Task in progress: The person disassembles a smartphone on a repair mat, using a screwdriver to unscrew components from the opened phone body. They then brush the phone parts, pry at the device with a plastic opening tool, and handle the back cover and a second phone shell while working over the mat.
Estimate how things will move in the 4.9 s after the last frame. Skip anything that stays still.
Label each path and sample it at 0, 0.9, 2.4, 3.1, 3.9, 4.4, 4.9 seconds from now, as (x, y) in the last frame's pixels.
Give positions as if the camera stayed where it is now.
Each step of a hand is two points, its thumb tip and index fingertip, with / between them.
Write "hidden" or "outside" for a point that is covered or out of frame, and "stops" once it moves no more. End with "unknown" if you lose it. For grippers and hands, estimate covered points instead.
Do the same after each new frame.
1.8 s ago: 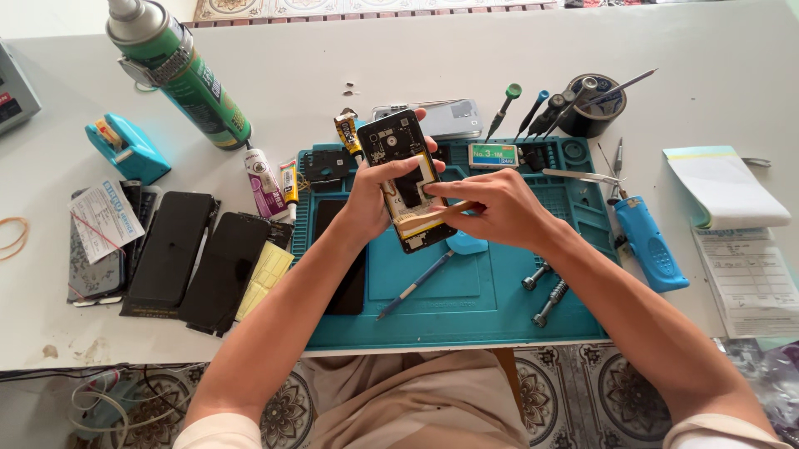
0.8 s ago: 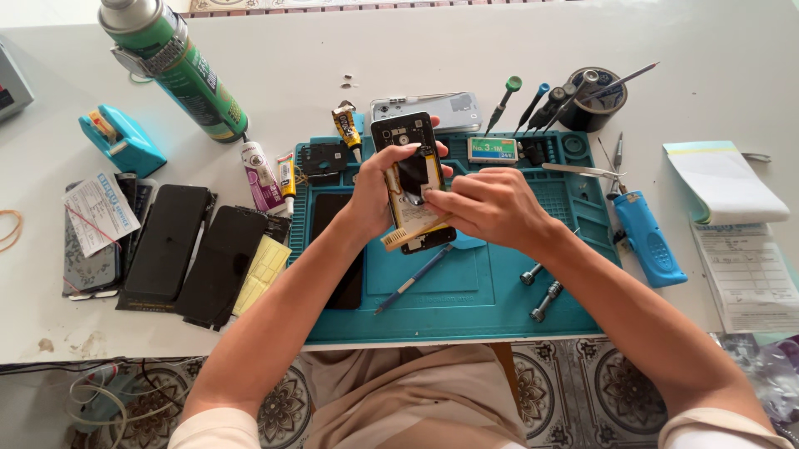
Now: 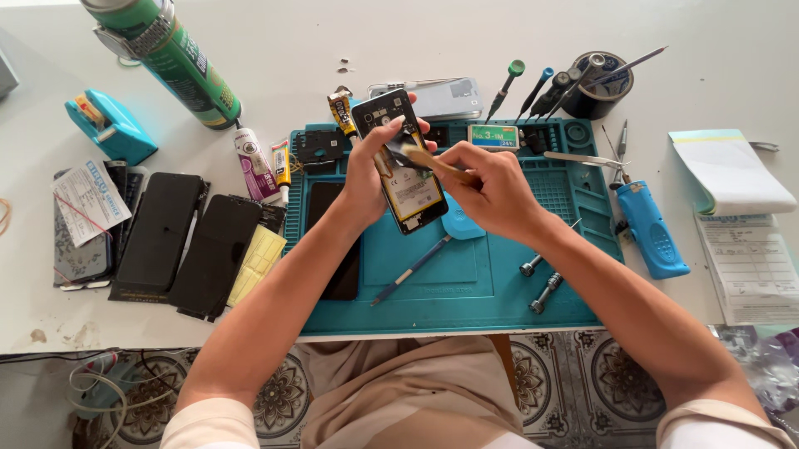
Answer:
smartphone body with exposed internals: (399, 162) (386, 149) (392, 146) (391, 141) (325, 118) (345, 124) (371, 135)
wooden toothbrush: (454, 173) (423, 221) (426, 226) (444, 210) (449, 193) (463, 190) (463, 190)
left hand: (392, 123)/(412, 97) (404, 150)/(399, 86) (410, 135)/(390, 84) (394, 114)/(387, 77) (229, 95)/(306, 51) (252, 82)/(337, 46) (306, 85)/(373, 65)
right hand: (439, 174)/(439, 169) (439, 196)/(434, 185) (438, 194)/(442, 187) (433, 190)/(419, 166) (442, 172)/(448, 141) (451, 113)/(451, 112) (466, 122)/(464, 108)

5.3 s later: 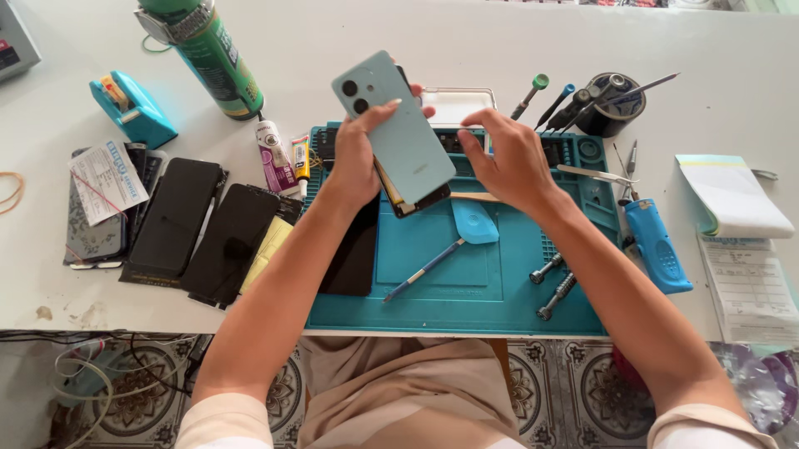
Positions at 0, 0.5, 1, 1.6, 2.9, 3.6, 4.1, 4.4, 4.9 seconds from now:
smartphone body with exposed internals: (397, 187) (393, 173) (385, 135) (381, 143) (398, 147) (395, 150) (398, 151) (392, 149) (385, 137)
light blue phone back cover: (396, 128) (383, 128) (383, 136) (383, 143) (400, 151) (398, 150) (400, 149) (395, 148) (387, 135)
blue-purple phone case: (457, 106) (448, 126) (509, 78) (448, 153) (459, 189) (447, 211) (450, 207) (445, 206) (413, 191)
left hand: (394, 109)/(395, 68) (313, 74)/(380, 43) (312, 67)/(374, 43) (340, 74)/(372, 58) (323, 94)/(372, 70) (351, 98)/(376, 70) (377, 109)/(372, 70) (366, 102)/(370, 67) (388, 113)/(372, 78)
right hand: (461, 138)/(467, 127) (477, 127)/(480, 126) (500, 119)/(521, 120) (475, 150)/(461, 162) (426, 209)/(432, 145) (412, 228)/(402, 180) (417, 222)/(404, 174) (418, 216)/(402, 174) (429, 196)/(415, 170)

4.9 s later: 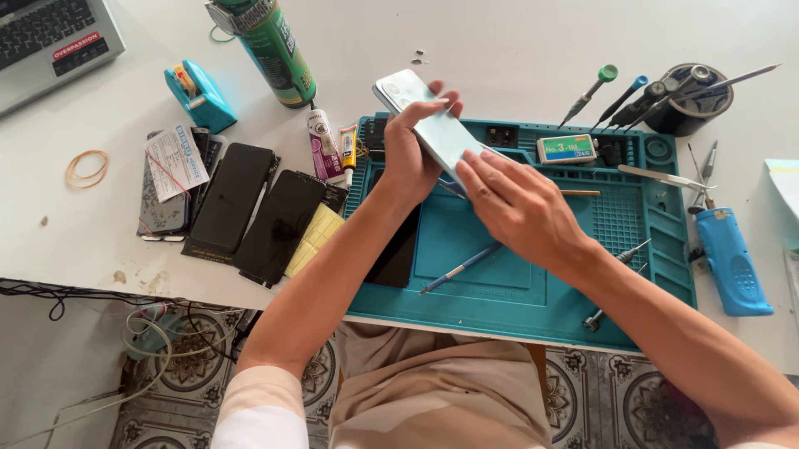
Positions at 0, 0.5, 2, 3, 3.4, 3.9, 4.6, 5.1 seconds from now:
smartphone body with exposed internals: (432, 130) (430, 136) (422, 132) (439, 150) (446, 149) (450, 145) (454, 139) (449, 132)
light blue phone back cover: (434, 127) (433, 131) (423, 131) (424, 112) (431, 110) (435, 106) (430, 113) (435, 100)
blue-purple phone case: (457, 186) (457, 184) (487, 156) (448, 146) (454, 148) (456, 144) (458, 138) (456, 128)
left hand: (436, 105)/(422, 69) (431, 118)/(421, 77) (414, 116)/(402, 50) (388, 94)/(428, 68) (396, 93)/(440, 59) (443, 96)/(447, 57) (423, 96)/(455, 58) (408, 78)/(438, 52)
right hand: (473, 192)/(461, 165) (472, 188)/(461, 160) (484, 172)/(499, 123) (447, 216)/(457, 138) (443, 227)/(460, 144) (450, 223)/(467, 141) (475, 208)/(468, 136) (483, 182)/(480, 134)

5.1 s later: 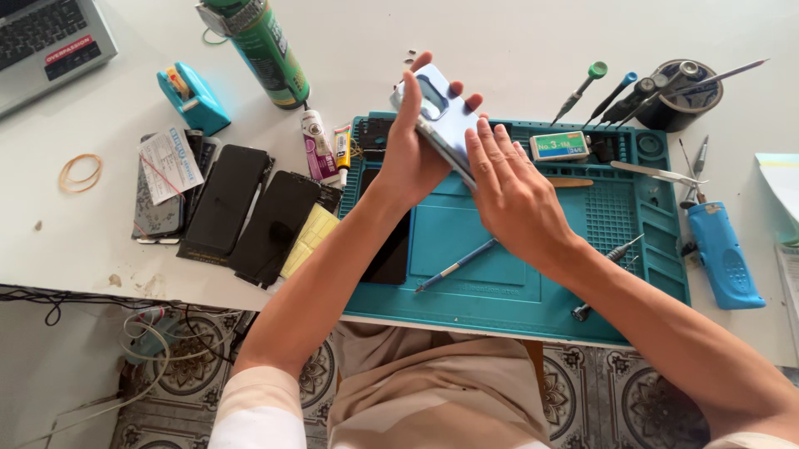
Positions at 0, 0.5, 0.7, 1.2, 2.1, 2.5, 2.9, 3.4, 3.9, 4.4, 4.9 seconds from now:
smartphone body with exposed internals: (443, 130) (469, 126) (467, 131) (469, 140) (472, 151) (473, 155) (478, 151) (477, 130) (452, 118) (458, 114) (472, 119)
blue-purple phone case: (449, 126) (474, 123) (472, 127) (478, 134) (483, 137) (483, 143) (487, 143) (485, 115) (458, 106) (462, 108) (478, 111)
left hand: (400, 76)/(430, 51) (403, 58)/(449, 38) (403, 62)/(441, 59) (418, 80)/(446, 82) (439, 84)/(461, 106) (451, 110)/(469, 126) (453, 124)/(466, 125) (433, 76)/(452, 86) (394, 51)/(421, 48) (419, 68)/(429, 55) (427, 71)/(429, 51)
right hand: (478, 179)/(474, 131) (486, 167)/(491, 121) (486, 169)/(488, 125) (491, 168)/(487, 131) (501, 156)/(497, 137) (486, 182)/(486, 165) (492, 178)/(485, 159) (500, 151)/(501, 134) (495, 151)/(493, 124) (499, 149)/(496, 123) (504, 144)/(505, 122)

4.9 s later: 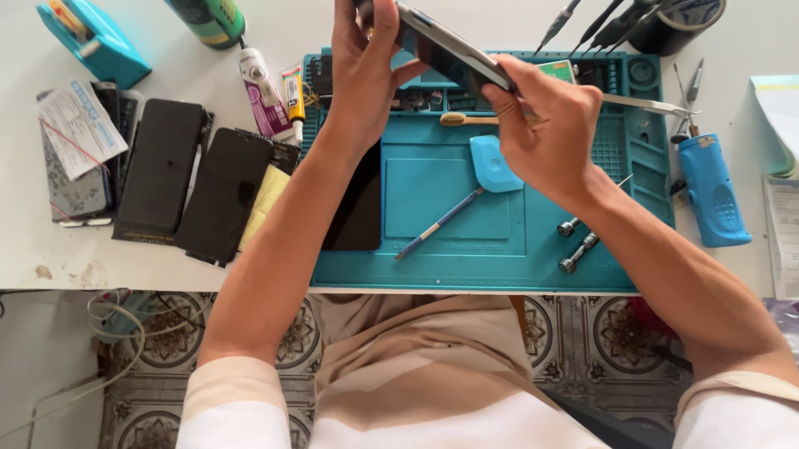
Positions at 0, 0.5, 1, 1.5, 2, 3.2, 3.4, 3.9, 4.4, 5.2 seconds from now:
smartphone body with exposed internals: (447, 52) (428, 60) (438, 58) (437, 50) (402, 73) (495, 64) (500, 69) (536, 63) (537, 33) (557, 55)
light blue phone back cover: hidden hidden hidden hidden (361, 27) (485, 14) (494, 20) (567, 12) outside outside
blue-purple phone case: (453, 41) (451, 60) (467, 54) (464, 44) (404, 76) (495, 67) (499, 72) (535, 65) (536, 36) (557, 58)
left hand: outside (431, 23)/(408, 4) (472, 76)/outside (471, 93)/outside (371, 58)/outside (471, 123)/(484, 77) (476, 127)/(488, 95) (489, 114)/(492, 81) (464, 68)/(457, 64) (492, 145)/(469, 126)
right hand: (485, 81)/(486, 54) (470, 95)/(472, 80) (482, 112)/(492, 94) (476, 117)/(490, 101) (421, 152)/(461, 56) (529, 41)/(528, 31) (547, 31)/(545, 54) outside/(605, 13) outside/(624, 17) (614, 6)/(583, 5)

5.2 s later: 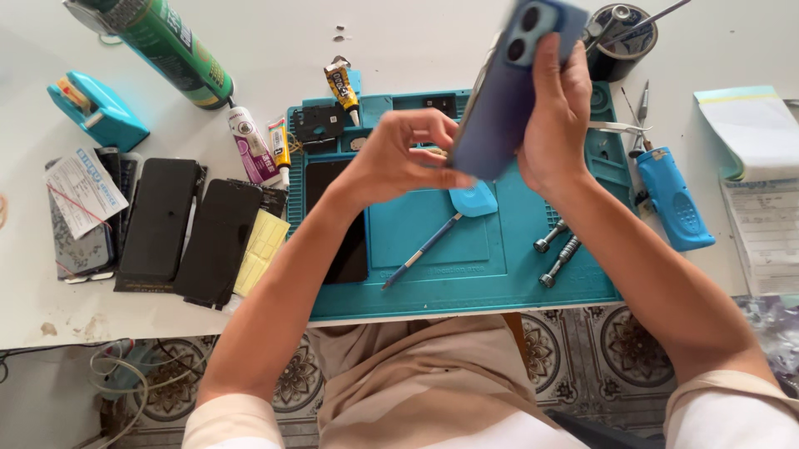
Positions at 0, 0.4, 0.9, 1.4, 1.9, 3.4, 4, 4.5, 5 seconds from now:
smartphone body with exposed internals: (512, 87) (449, 109) (379, 79) (373, 109) (399, 138) (379, 121) (423, 154) (414, 142) (413, 148)
wooden toothbrush: (437, 153) (437, 153) (466, 151) (478, 71) (456, 88) (461, 122) (462, 92) (509, 36) (465, 104)
light blue phone back cover: (531, 35) (444, 61) (360, 26) (359, 59) (403, 95) (361, 74) (423, 108) hidden hidden
blue-purple phone case: (512, 90) (449, 110) (379, 80) (373, 110) (399, 139) (380, 122) (423, 155) (449, 116) (378, 141)
left hand: (463, 171)/(441, 156) (421, 87)/(428, 106) (332, 45)/(392, 47) (321, 46)/(379, 12) (363, 64)/(438, 66) (317, 42)/(387, 26) (372, 88)/(447, 72) (433, 99)/(426, 86) (344, 70)/(434, 61)
right hand: (553, 44)/(528, 44) (484, 76)/(475, 85) (480, 142)/(497, 135) (507, 85)/(510, 81) (473, 108)/(480, 114) (474, 122)/(495, 138) (483, 107)/(494, 129) (517, 52)/(527, 73) (482, 107)/(500, 116)

